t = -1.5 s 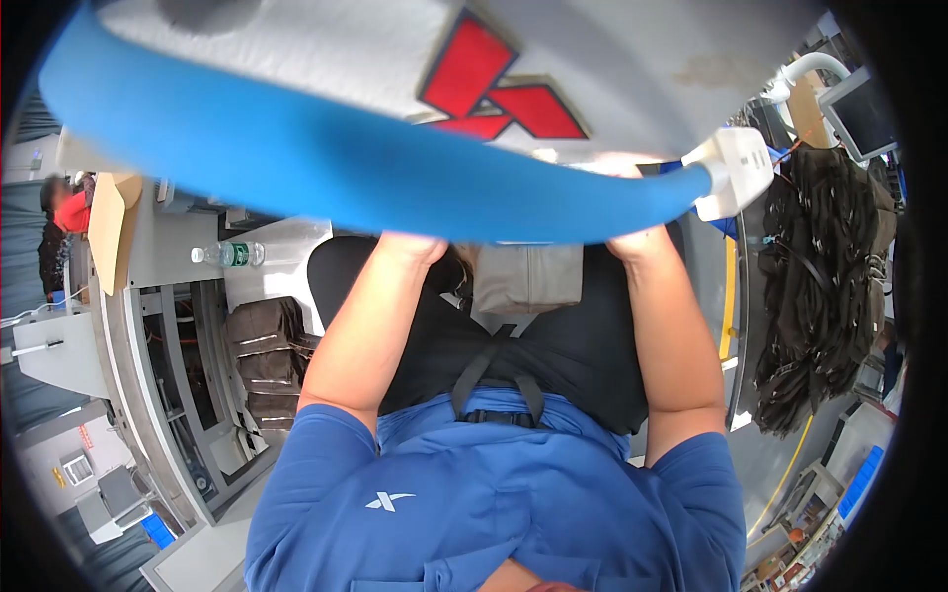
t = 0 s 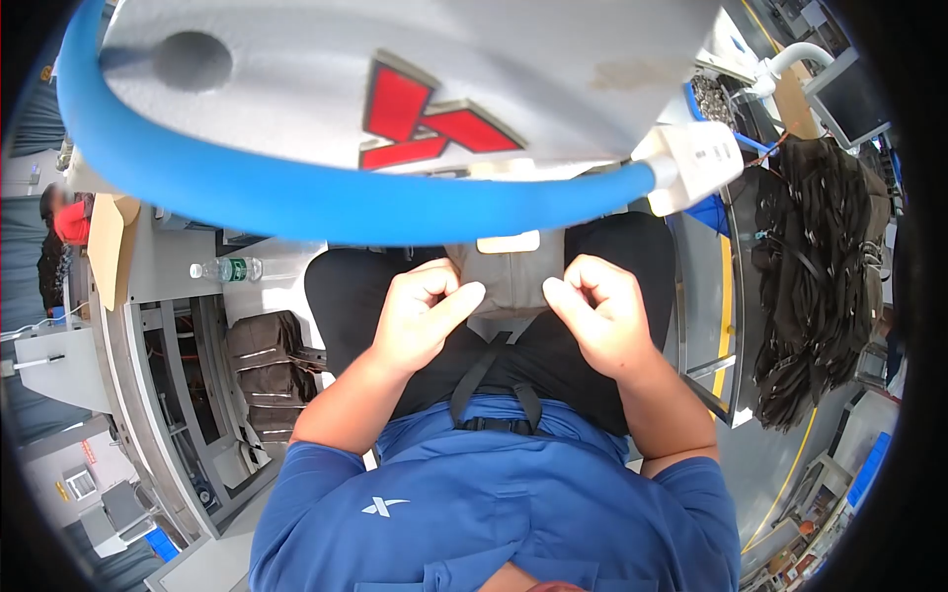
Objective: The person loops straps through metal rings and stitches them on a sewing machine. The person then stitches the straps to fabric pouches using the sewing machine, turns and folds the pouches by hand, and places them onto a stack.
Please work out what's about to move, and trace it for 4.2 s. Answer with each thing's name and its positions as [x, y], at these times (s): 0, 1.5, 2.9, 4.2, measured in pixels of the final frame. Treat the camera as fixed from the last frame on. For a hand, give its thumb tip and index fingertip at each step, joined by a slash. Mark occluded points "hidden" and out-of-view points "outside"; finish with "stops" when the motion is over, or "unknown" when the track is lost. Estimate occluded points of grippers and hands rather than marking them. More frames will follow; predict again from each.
dark brown zippered pouch with plaid lining: [508, 272] [505, 270] [566, 227] [623, 244]
left hand: [478, 293]/[451, 318] [470, 195]/[476, 181] [456, 289]/[458, 272] [462, 241]/[478, 233]
right hand: [546, 289]/[571, 307] [540, 174]/[532, 188] [558, 253]/[556, 231] [568, 255]/[549, 225]

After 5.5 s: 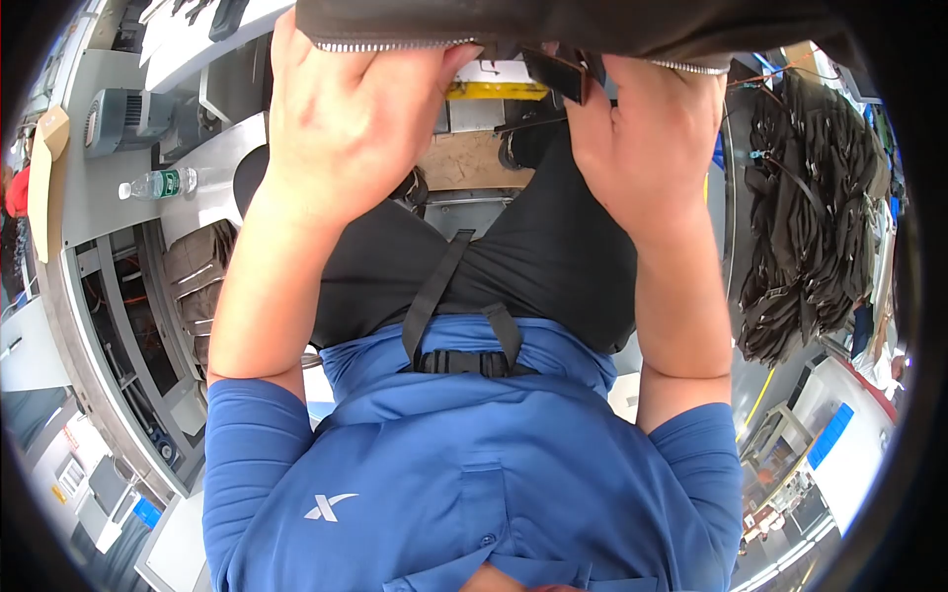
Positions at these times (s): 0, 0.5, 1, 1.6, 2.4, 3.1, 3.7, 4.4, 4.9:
dark brown zippered pouch with plaid lining: [548, 21] [514, 51] [514, 54] [516, 52] [516, 46] [516, 39] [519, 48] [543, 119] [543, 119]
left hand: [450, 44]/[446, 23] [436, 59]/[449, 27] [439, 60]/[448, 33] [444, 63]/[444, 41] [422, 55]/[449, 16] [419, 52]/[443, 7] [432, 66]/[440, 36] [255, 189]/[252, 65] [407, 118]/[364, 47]
right hand: [592, 57]/[567, 11] [586, 60]/[555, 18] [584, 66]/[558, 27] [588, 66]/[560, 25] [590, 59]/[561, 12] [590, 57]/[558, 12] [583, 79]/[560, 36] [743, 169]/[706, 112] [563, 118]/[593, 21]

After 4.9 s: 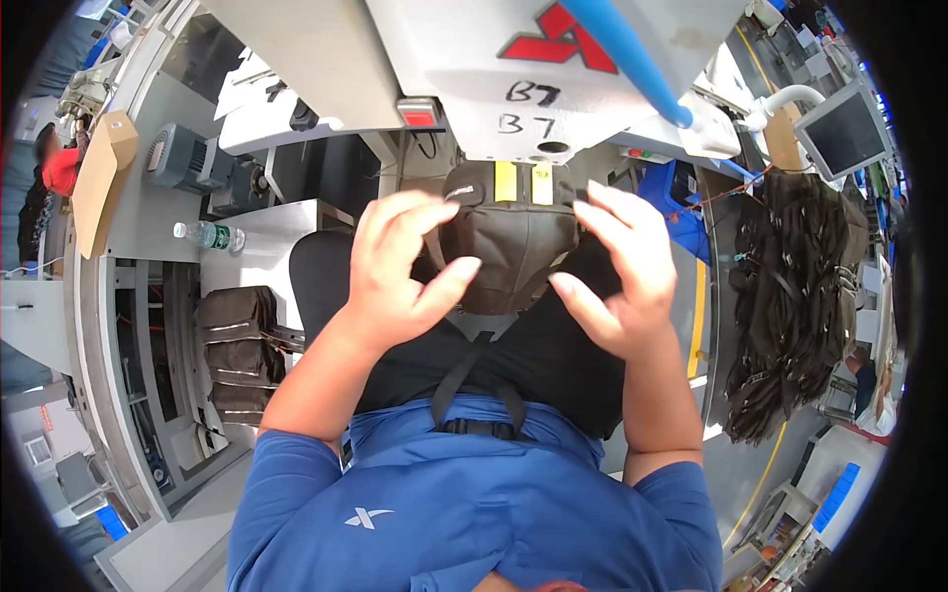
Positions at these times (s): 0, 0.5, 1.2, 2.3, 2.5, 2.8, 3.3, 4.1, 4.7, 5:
dark brown zippered pouch with plaid lining: [510, 240] [517, 230] [517, 233] [520, 224] [519, 226] [520, 223] [515, 230] [507, 238] [507, 237] [500, 236]
left hand: [467, 260]/[447, 210] [472, 246]/[448, 269] [494, 250]/[457, 276] [517, 254]/[477, 202] [481, 192]/[476, 174] [486, 163]/[485, 147] [471, 158]/[477, 146] [470, 141]/[459, 152] [468, 171]/[471, 147] [489, 171]/[497, 145]
right hand: [562, 270]/[586, 211] [555, 257]/[576, 280] [544, 255]/[571, 280] [582, 171]/[570, 162] [563, 182]/[567, 167] [563, 165]/[565, 176] [550, 150]/[554, 157] [542, 210]/[535, 192] [542, 225]/[529, 194] [530, 239]/[533, 214]

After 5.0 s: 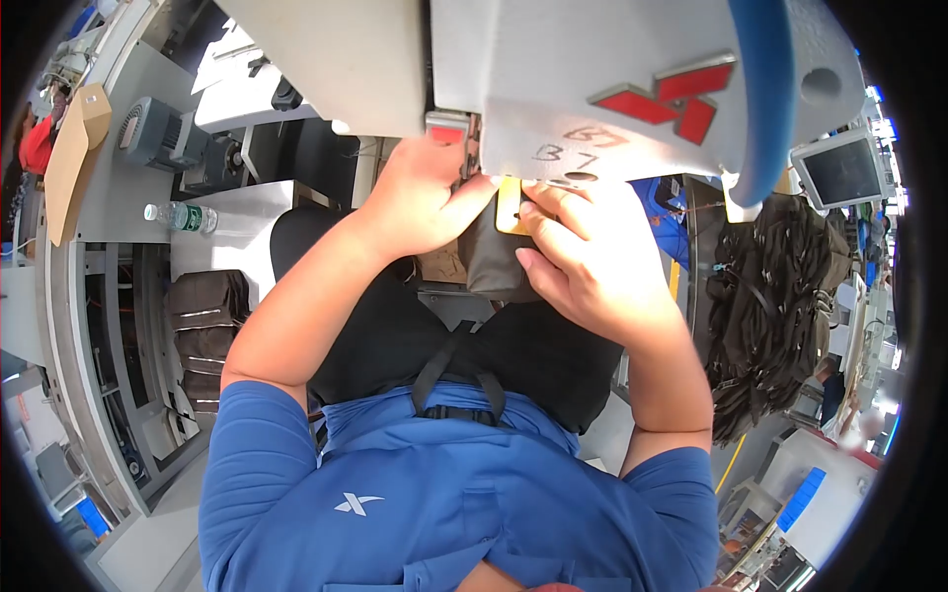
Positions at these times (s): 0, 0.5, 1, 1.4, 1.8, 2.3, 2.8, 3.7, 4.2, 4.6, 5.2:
dark brown zippered pouch with plaid lining: [501, 249] [502, 247] [498, 250] [504, 244] [494, 248] [488, 251] [485, 250] [489, 250] [492, 224] [490, 220] [484, 240]
left hand: [494, 178]/[506, 151] [502, 184]/[504, 145] [495, 174]/[503, 148] [431, 195]/[421, 184] [484, 238]/[507, 185] [480, 226]/[501, 187] [473, 220]/[501, 184] [467, 225]/[495, 190] [492, 196]/[490, 183] [460, 196]/[482, 171] [466, 211]/[483, 174]
right hand: [533, 254]/[540, 231] [527, 258]/[537, 231] [527, 259]/[539, 229] [528, 262]/[543, 232] [520, 254]/[534, 223] [518, 258]/[531, 219] [515, 254]/[530, 222] [517, 264]/[529, 223] [513, 249]/[525, 207] [513, 249]/[524, 205] [506, 258]/[517, 225]

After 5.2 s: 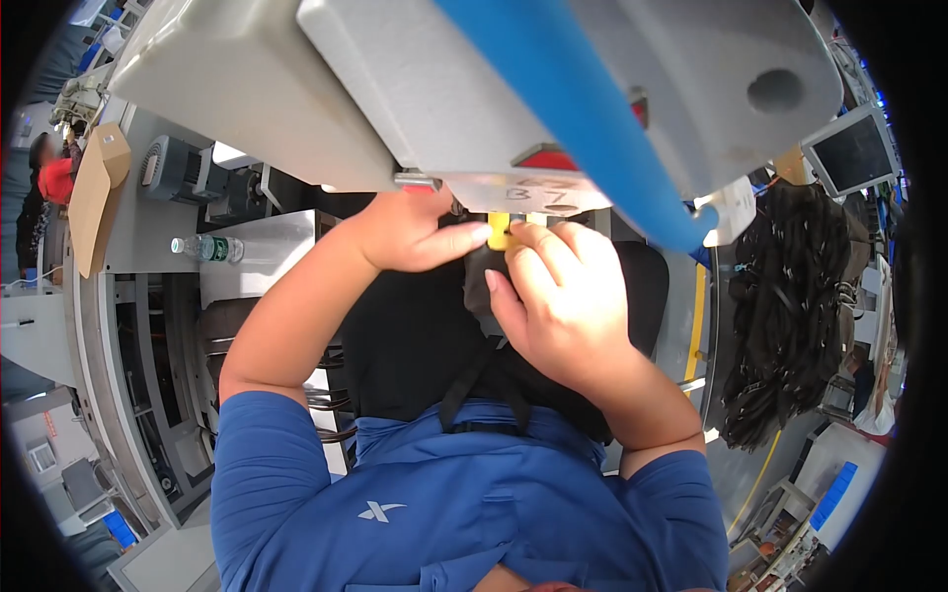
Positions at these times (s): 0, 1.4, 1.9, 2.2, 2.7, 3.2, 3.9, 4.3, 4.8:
dark brown zippered pouch with plaid lining: [489, 266] [480, 281] [495, 271] [509, 249] [522, 265] [531, 273] [487, 352] stops
left hand: [472, 238]/[487, 200] [477, 243]/[495, 212] [485, 212]/[500, 182] [486, 220]/[499, 188] [471, 243]/[451, 211] [506, 312]/[485, 337] [455, 399]/[428, 410] [457, 401]/[429, 407] [463, 401]/[436, 408]
right hand: [508, 284]/[515, 253] [493, 292]/[510, 278] [526, 268]/[546, 243] [522, 283]/[542, 268] [567, 271]/[591, 268] [571, 290]/[590, 317] [694, 225]/[706, 217] [667, 251]/[670, 248] [661, 249]/[664, 251]

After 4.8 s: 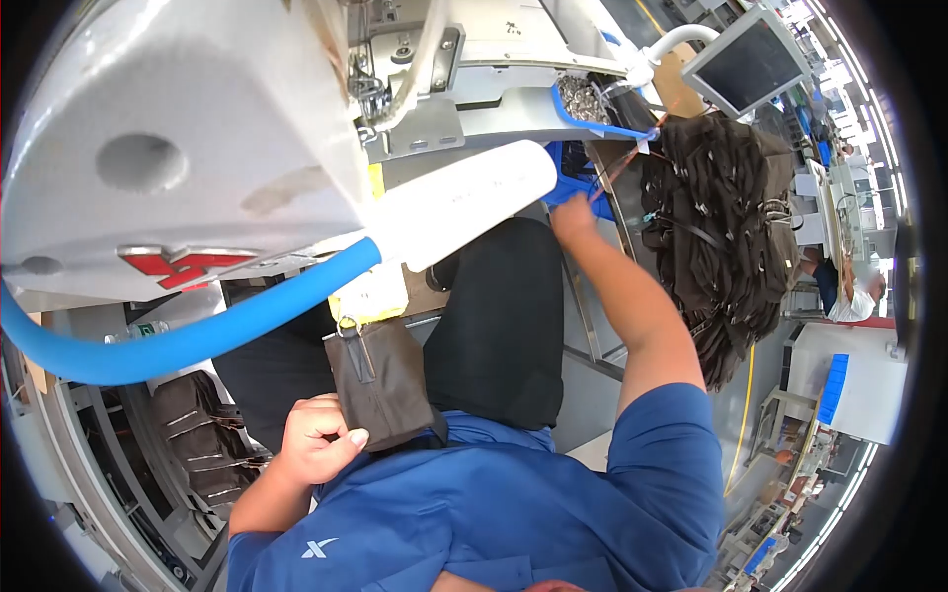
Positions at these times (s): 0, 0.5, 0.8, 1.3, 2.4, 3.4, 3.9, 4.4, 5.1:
dark brown zippered pouch with plaid lining: [381, 385] [378, 386] [373, 390] [338, 424] [380, 437] [364, 419] [348, 427] [298, 410] [362, 465]
thread snips on an orange cord: hidden hidden hidden [421, 331] [548, 136] hidden hidden hidden hidden
left hand: [364, 435]/[342, 446] [363, 435]/[342, 449] [362, 441]/[340, 456] [328, 474]/[301, 485] [366, 486]/[330, 490] [333, 429]/[316, 398] [331, 471]/[298, 451] [210, 388]/[212, 387] [306, 420]/[325, 381]
right hand: [559, 223]/[564, 223] [518, 353]/[520, 354] [565, 309]/[568, 309] [427, 350]/[406, 314] [539, 136]/[555, 121] [387, 431]/[391, 418] [405, 421]/[392, 393] [408, 422]/[401, 419] [423, 547]/[429, 540]

